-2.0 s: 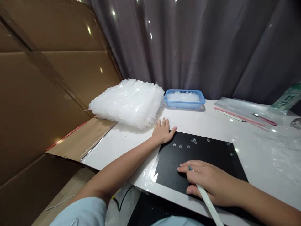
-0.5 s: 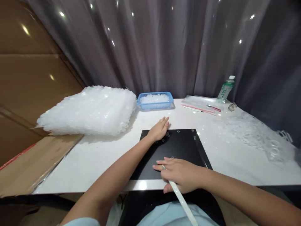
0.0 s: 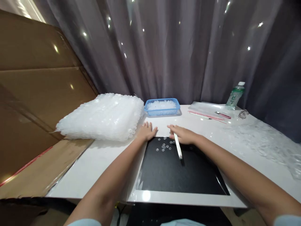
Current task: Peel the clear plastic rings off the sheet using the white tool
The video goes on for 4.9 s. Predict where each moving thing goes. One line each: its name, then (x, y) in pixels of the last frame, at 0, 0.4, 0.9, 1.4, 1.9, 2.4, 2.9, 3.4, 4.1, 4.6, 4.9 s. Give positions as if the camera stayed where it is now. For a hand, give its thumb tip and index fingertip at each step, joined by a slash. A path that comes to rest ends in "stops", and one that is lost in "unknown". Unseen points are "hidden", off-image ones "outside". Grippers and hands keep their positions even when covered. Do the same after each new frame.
white pen-shaped tool: (178, 145) (184, 142) (187, 141) (164, 133) (195, 142) (179, 142) (199, 143) (232, 194) outside (240, 211) (245, 214)
bunch of small clear plastic rings: (165, 146) (165, 146) (171, 146) (166, 150) (182, 139) (168, 141) (169, 141) (174, 137) (196, 140) (196, 136) (196, 136)
left hand: (157, 128)/(151, 123) (159, 131)/(159, 127) (169, 136)/(171, 131) (158, 129)/(151, 123) (178, 139)/(177, 129) (162, 136)/(167, 129) (164, 141)/(162, 133) (176, 141)/(168, 130) (182, 128)/(179, 132) (246, 137)/(240, 139) (210, 122)/(210, 133)
right hand: (171, 137)/(168, 131) (174, 134)/(169, 129) (175, 136)/(169, 130) (159, 129)/(156, 123) (181, 133)/(176, 134) (171, 136)/(165, 131) (184, 132)/(179, 132) (212, 176)/(207, 179) (229, 197)/(217, 193) (225, 198)/(221, 201) (229, 202)/(220, 199)

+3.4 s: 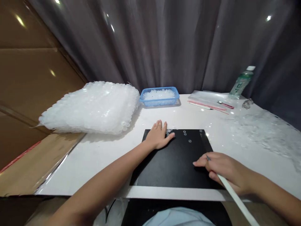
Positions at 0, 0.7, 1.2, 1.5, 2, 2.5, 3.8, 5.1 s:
white pen-shaped tool: (234, 195) outside (241, 211) (246, 216) (245, 221) (255, 220) (265, 224) hidden
bunch of small clear plastic rings: (171, 132) (196, 136) (197, 133) (197, 133) (203, 137) hidden hidden hidden
left hand: (173, 134)/(165, 122) (180, 120)/(176, 124) (248, 130)/(242, 131) (211, 113)/(209, 125) (186, 127)/(172, 119) (226, 126)/(231, 120) (218, 126)/(199, 118) (138, 154)/(137, 143)
right hand: (211, 175)/(206, 177) (229, 198)/(216, 193) (225, 197)/(220, 200) (229, 203)/(220, 200) (223, 198)/(226, 198) (229, 199)/(223, 193) (245, 207)/(236, 199) unknown

